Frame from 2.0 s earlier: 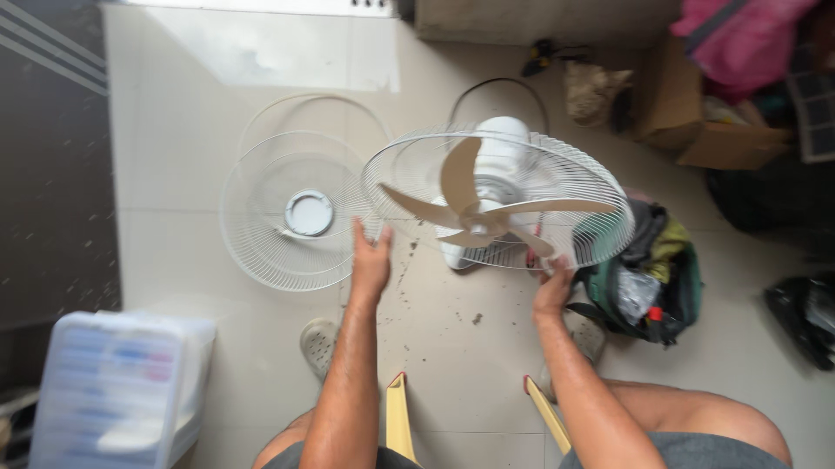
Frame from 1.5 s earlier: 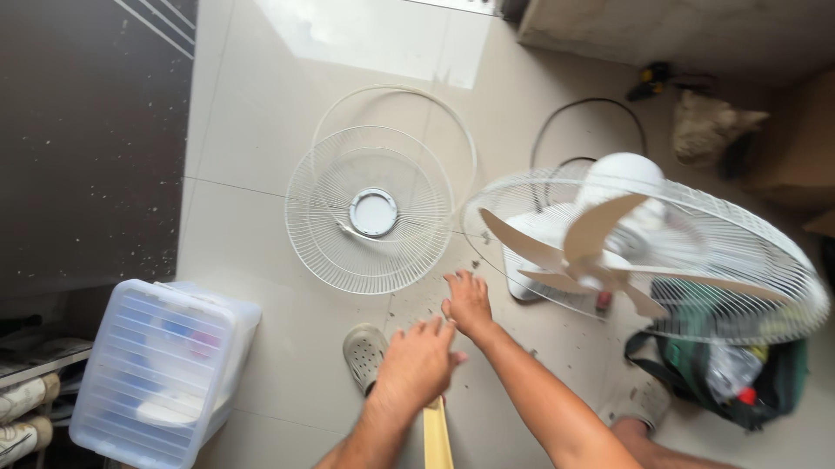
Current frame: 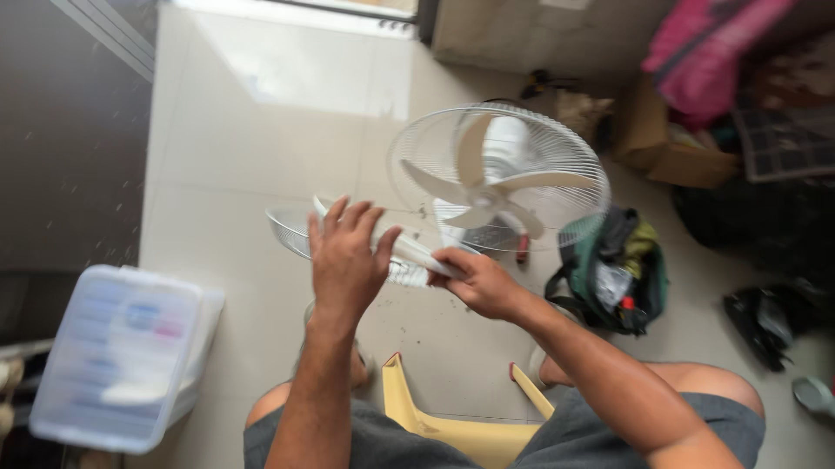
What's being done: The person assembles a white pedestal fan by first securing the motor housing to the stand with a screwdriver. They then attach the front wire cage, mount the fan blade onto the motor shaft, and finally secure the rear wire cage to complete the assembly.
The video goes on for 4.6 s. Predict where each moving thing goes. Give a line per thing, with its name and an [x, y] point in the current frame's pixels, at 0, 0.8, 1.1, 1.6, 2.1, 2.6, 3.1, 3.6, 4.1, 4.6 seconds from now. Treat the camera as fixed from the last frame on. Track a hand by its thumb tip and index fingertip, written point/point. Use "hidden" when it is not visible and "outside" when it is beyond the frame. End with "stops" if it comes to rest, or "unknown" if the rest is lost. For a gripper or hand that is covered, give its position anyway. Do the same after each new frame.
white round wire fan grille: [372, 250] [552, 367] [534, 319] [486, 328] [475, 304] [462, 253] [472, 266] [480, 271] [488, 286] [501, 303]
white plastic rim ring: [389, 237] [567, 381] [484, 325] [472, 281] [486, 253] [451, 237] [468, 254] [476, 264] [488, 280] [507, 291]
left hand: [395, 233]/[378, 212] [408, 351]/[417, 333] [400, 343]/[405, 314] [434, 309]/[441, 268] [434, 317]/[465, 282] [344, 264]/[332, 222] [361, 279]/[352, 245] [368, 287]/[359, 254] [374, 298]/[369, 271] [381, 287]/[383, 269]
right hand: [446, 281]/[431, 263] outside outside [684, 239]/[628, 233] [635, 230]/[567, 223] [646, 257]/[614, 240] [634, 257]/[616, 250] [646, 239]/[623, 244] [635, 242]/[639, 263] [645, 251]/[650, 270]

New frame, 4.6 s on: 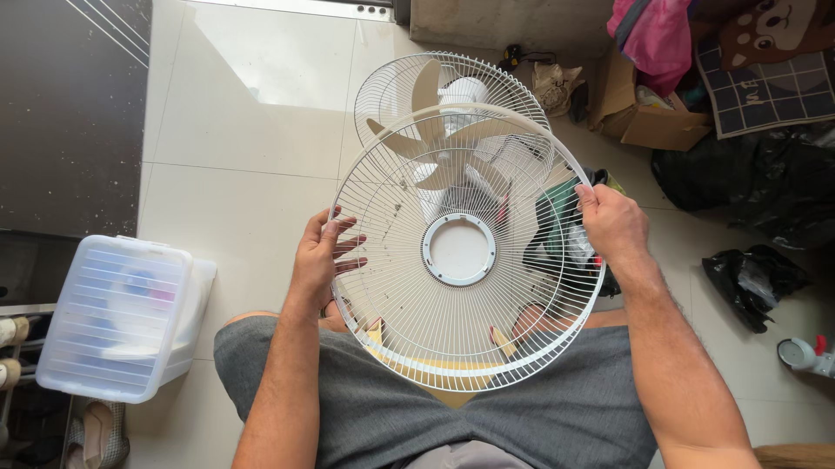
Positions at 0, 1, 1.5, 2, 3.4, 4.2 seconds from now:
white round wire fan grille: [458, 249] [429, 253] [446, 239] [449, 194] [440, 153] [416, 161]
white plastic rim ring: [466, 240] [323, 253] [355, 229] [330, 140] [353, 139] [398, 129]
left hand: [333, 222]/[339, 211] [317, 240]/[314, 236] [325, 204]/[322, 193] [317, 148]/[317, 138] [337, 121]/[347, 111] [357, 113]/[364, 108]
right hand: [581, 187]/[590, 209] [475, 365]/[470, 307] [553, 217]/[544, 216] [569, 148]/[560, 170] [557, 126]/[548, 147] [474, 170]/[483, 174]

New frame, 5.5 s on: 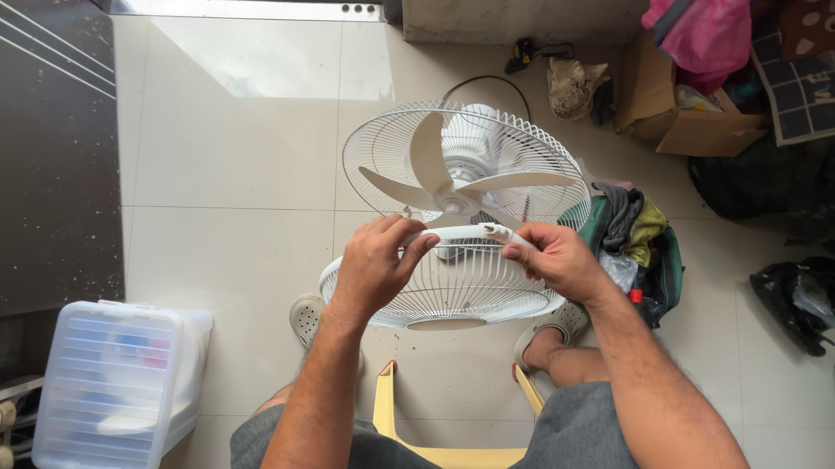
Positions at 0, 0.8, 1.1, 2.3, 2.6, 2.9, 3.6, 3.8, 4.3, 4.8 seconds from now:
white round wire fan grille: [446, 287] [443, 280] [454, 279] [423, 315] [431, 306] [440, 303] [435, 311] [439, 310] [454, 290] [454, 285]
white plastic rim ring: [437, 241] [444, 263] [457, 254] [449, 269] [434, 267] [431, 279] [432, 270] [442, 267] [455, 258] [456, 265]
left hand: [437, 239]/[422, 231] [428, 273]/[419, 263] [425, 266]/[417, 265] [430, 288]/[412, 294] [422, 284]/[394, 279] [425, 300]/[398, 281] [428, 289]/[414, 273] [431, 281]/[420, 268] [433, 295]/[423, 282] [433, 300]/[433, 285]
right hand: [508, 249]/[509, 255] [527, 289]/[521, 257] [535, 290]/[530, 258] [447, 335]/[466, 323] [469, 318]/[481, 309] [482, 303]/[488, 297] [444, 353]/[457, 339] [442, 346]/[455, 333] [476, 302]/[484, 298] [476, 303]/[481, 293]

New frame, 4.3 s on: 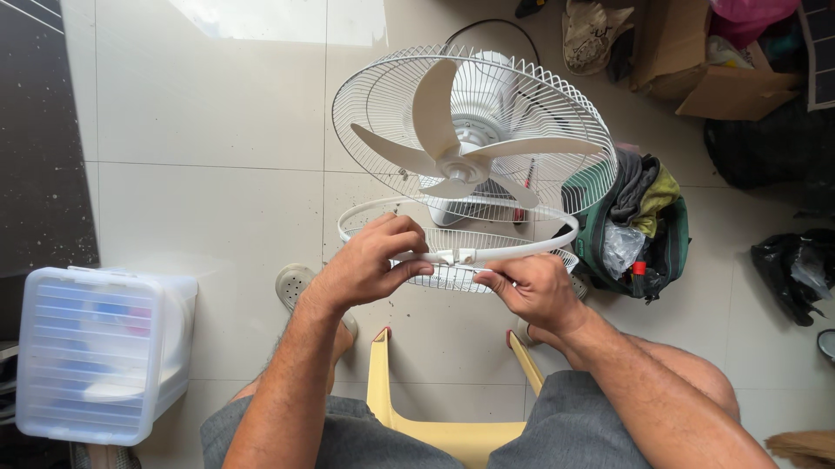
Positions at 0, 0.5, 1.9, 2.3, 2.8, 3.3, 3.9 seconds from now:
white round wire fan grille: [454, 264] [454, 260] [469, 335] [470, 338] [466, 350] [462, 361] [456, 359]
white plastic rim ring: [457, 231] [457, 238] [474, 355] [480, 332] [474, 347] [471, 361] [464, 361]
left hand: [432, 271]/[421, 257] [431, 276]/[431, 259] outside [344, 394]/[328, 322] [354, 220]/[360, 221] [348, 236]/[340, 241] [335, 236]/[332, 239]
right hand: [477, 278]/[486, 274] [477, 279]/[483, 268] [592, 242]/[590, 246] [608, 275]/[603, 273] [592, 268]/[590, 269] [590, 259]/[588, 235] [572, 248]/[574, 234]

